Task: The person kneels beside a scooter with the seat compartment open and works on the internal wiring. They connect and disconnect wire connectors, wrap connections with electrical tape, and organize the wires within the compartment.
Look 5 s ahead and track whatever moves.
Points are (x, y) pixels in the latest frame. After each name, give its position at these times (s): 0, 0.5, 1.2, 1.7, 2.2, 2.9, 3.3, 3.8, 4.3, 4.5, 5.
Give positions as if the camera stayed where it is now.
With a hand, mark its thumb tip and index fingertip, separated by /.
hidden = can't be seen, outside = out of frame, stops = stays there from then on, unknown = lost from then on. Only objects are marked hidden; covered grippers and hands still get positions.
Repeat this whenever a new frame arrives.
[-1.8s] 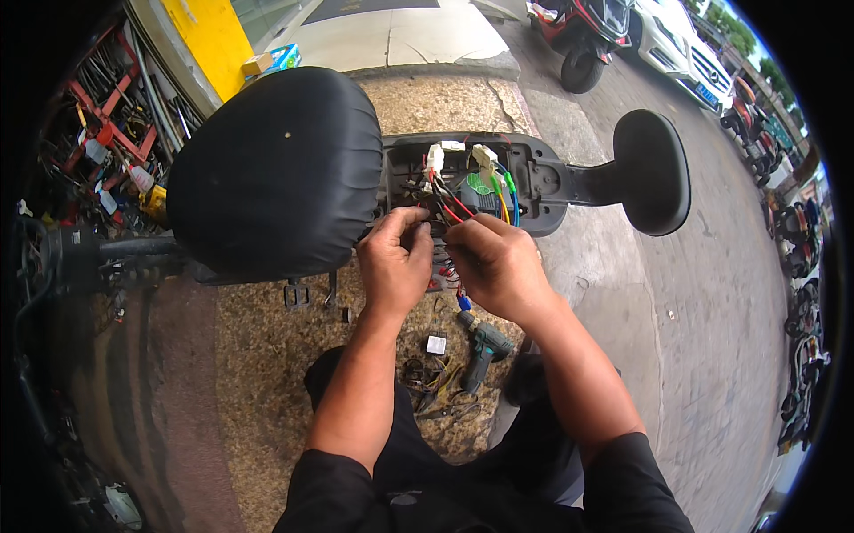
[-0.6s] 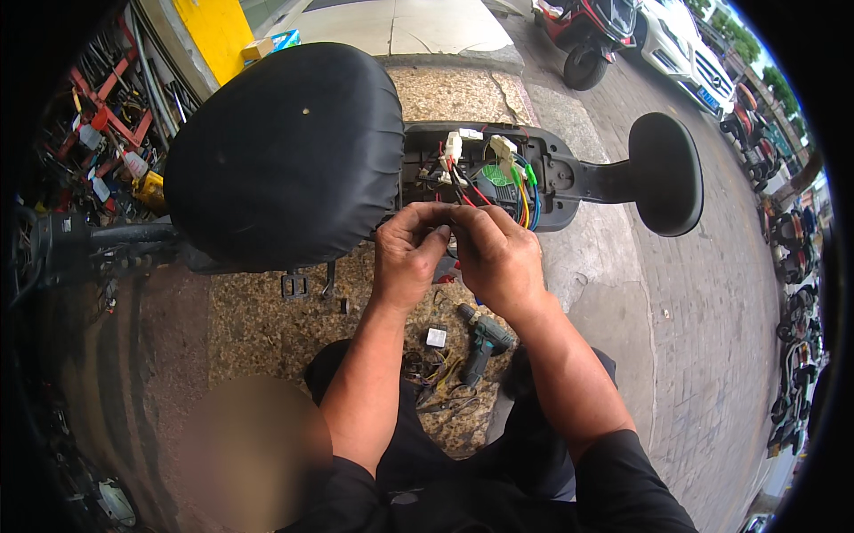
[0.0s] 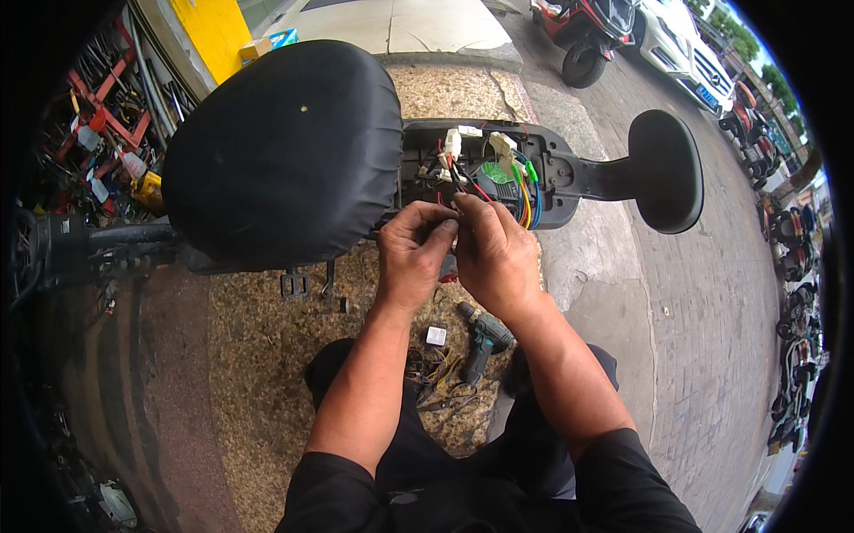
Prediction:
multicolored wire bundle with connectors: (456, 220) (456, 225) (461, 243) (463, 239) (461, 244) (464, 244) (460, 228) (468, 240) (462, 240) stops
left hand: (450, 223)/(454, 219) (446, 220)/(444, 218) (452, 215)/(441, 210) (455, 217)/(446, 210) (453, 221)/(445, 211) (462, 213)/(450, 203) (461, 222)/(449, 213) (462, 238)/(458, 226) (454, 232)/(456, 228) (451, 228)/(453, 227) (448, 227)/(448, 230)
right hand: (465, 226)/(459, 198) (473, 234)/(466, 206) (481, 223)/(464, 206) (478, 220)/(472, 210) (480, 223)/(466, 208) (475, 226)/(477, 218) (469, 226)/(476, 225) (473, 227)/(464, 230) (466, 227)/(459, 232) stops

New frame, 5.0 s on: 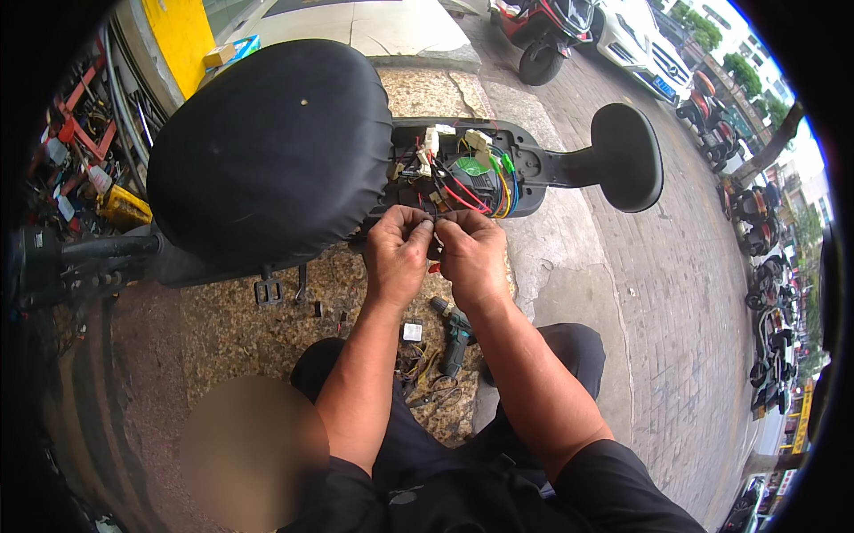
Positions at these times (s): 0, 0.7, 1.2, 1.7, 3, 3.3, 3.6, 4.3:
left hand: (426, 220)/(427, 223) (429, 222)/(429, 222) (429, 222)/(429, 223) (432, 223)/(435, 223) (434, 220)/(440, 231) (433, 222)/(441, 232) (415, 231)/(415, 244) (435, 234)/(434, 227)
right hand: (439, 222)/(435, 227) (438, 221)/(439, 220) (442, 221)/(444, 221) (445, 222)/(442, 225) (447, 223)/(449, 225) stops

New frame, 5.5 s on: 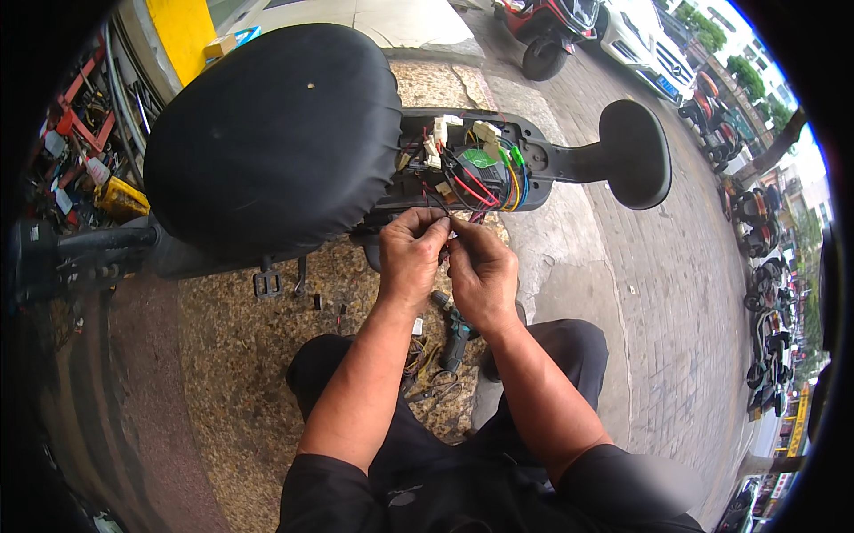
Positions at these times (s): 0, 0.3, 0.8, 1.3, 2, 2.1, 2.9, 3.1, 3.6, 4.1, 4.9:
right hand: (454, 241)/(451, 221) (457, 242)/(453, 222) (456, 244)/(453, 224) (461, 222)/(457, 214) (460, 223)/(460, 212) (462, 225)/(460, 211) (450, 227)/(455, 235) (455, 221)/(447, 239) (468, 237)/(457, 221) (449, 227)/(461, 222) (459, 229)/(448, 215)

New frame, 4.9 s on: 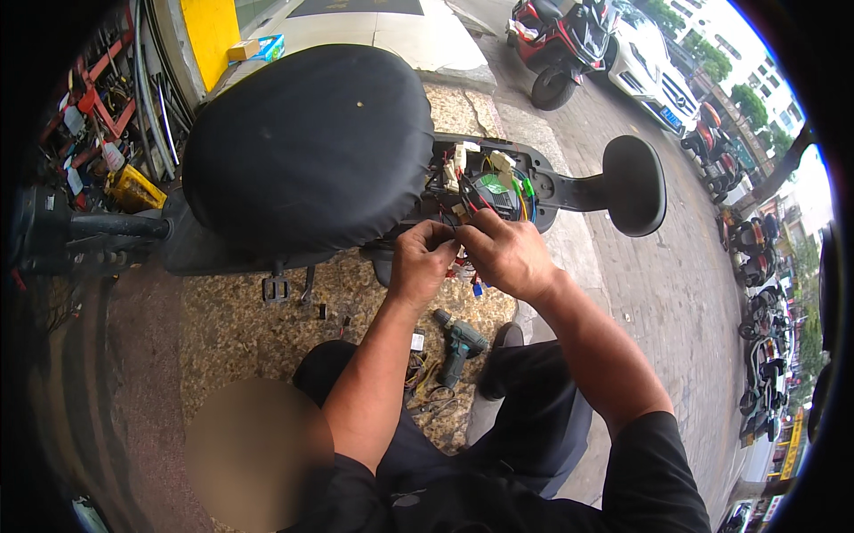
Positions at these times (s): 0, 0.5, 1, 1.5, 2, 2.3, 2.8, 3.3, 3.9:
multicolored wire bundle with connectors: (462, 253) (459, 248) (456, 243) (454, 245) (461, 247) (463, 242) (476, 240) (470, 242) (471, 235)
left hand: (457, 240)/(457, 241) (448, 234)/(451, 234) (447, 234)/(452, 238) (449, 233)/(451, 234) (446, 228)/(446, 228) (441, 231)/(443, 225) (437, 233)/(436, 236) (435, 240)/(439, 239) (440, 240)/(440, 237)
right hand: (471, 249)/(462, 235) (469, 245)/(468, 230) (462, 262)/(461, 230) (456, 250)/(451, 239) (462, 253)/(461, 239) (455, 255)/(460, 245) (455, 256)/(464, 247) (445, 268)/(460, 250) (457, 257)/(463, 249)

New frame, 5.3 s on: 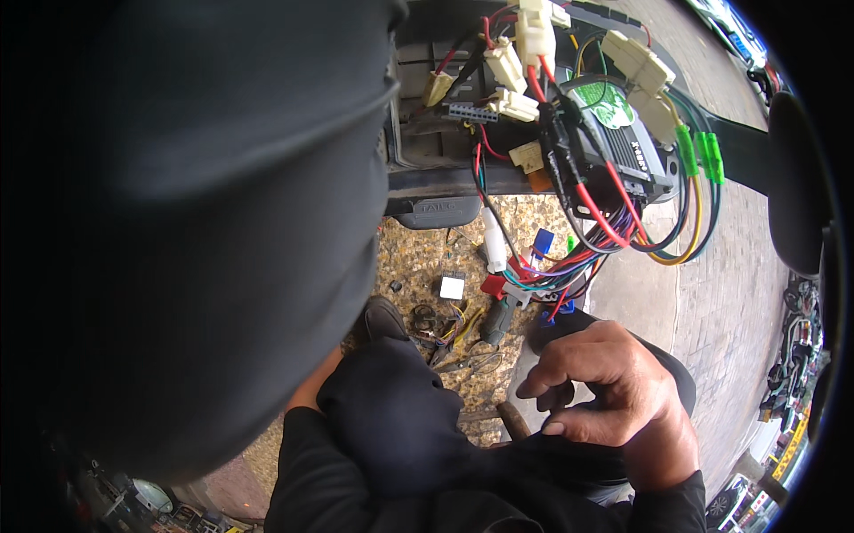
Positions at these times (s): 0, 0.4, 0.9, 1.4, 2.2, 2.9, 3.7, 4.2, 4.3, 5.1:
roll of black electrical tape: hidden (333, 282) (574, 337) (533, 334) (510, 312) (511, 310) (508, 308) (511, 307) (506, 304) (517, 309)
left hand: (351, 266)/(339, 256) (314, 299)/(310, 288) (540, 374)/(554, 372) (497, 359)/(520, 293) (493, 352)/(523, 312) (505, 347)/(526, 321) (513, 348)/(527, 318) (515, 342)/(526, 315) (512, 340)/(519, 311) (510, 337)/(516, 316)
right hand: (548, 425)/(531, 395) (510, 396)/(506, 380) (571, 371)/(576, 341) (570, 337)/(585, 315) (543, 342)/(554, 334) (540, 341)/(543, 332) (540, 325)/(541, 326) (546, 326)/(545, 321) (544, 322)/(541, 319) (562, 317)/(572, 311)

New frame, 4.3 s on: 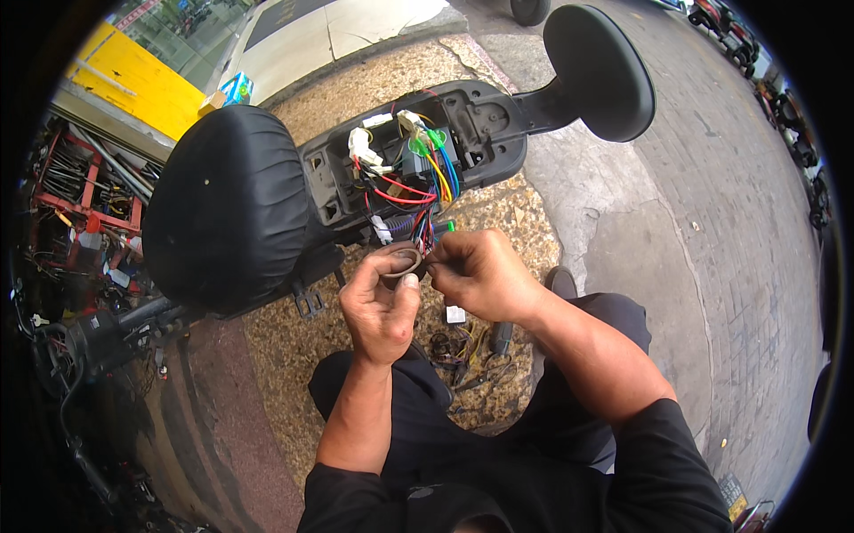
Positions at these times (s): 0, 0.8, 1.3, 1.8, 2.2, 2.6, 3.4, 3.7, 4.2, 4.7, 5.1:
multicolored wire bundle with connectors: (422, 228) (422, 228) (422, 228) (422, 228) (422, 228) (422, 228) (422, 228) (422, 228) (422, 228) (422, 228) (402, 231)
roll of black electrical tape: (403, 261) (408, 262) (408, 264) (409, 279) (407, 280) (410, 288) (408, 295) (405, 293) (412, 289) (402, 278) hidden
left hand: (411, 279)/(407, 261) (411, 279)/(408, 265) (416, 281)/(414, 270) (401, 294)/(399, 296) (404, 294)/(399, 276) (422, 299)/(420, 270) (406, 276)/(411, 274) (423, 287)/(426, 277) (416, 269)/(414, 273) (395, 255)/(400, 245) (390, 233)/(397, 225)
right hand: (437, 270)/(438, 271) (445, 264)/(450, 258) (440, 275)/(446, 265) (460, 252)/(464, 247) (435, 268)/(427, 264) (437, 285)/(447, 292) (431, 262)/(437, 266) (420, 270)/(428, 266) (420, 277)/(429, 266) (414, 241)/(420, 242) (406, 221)/(410, 215)

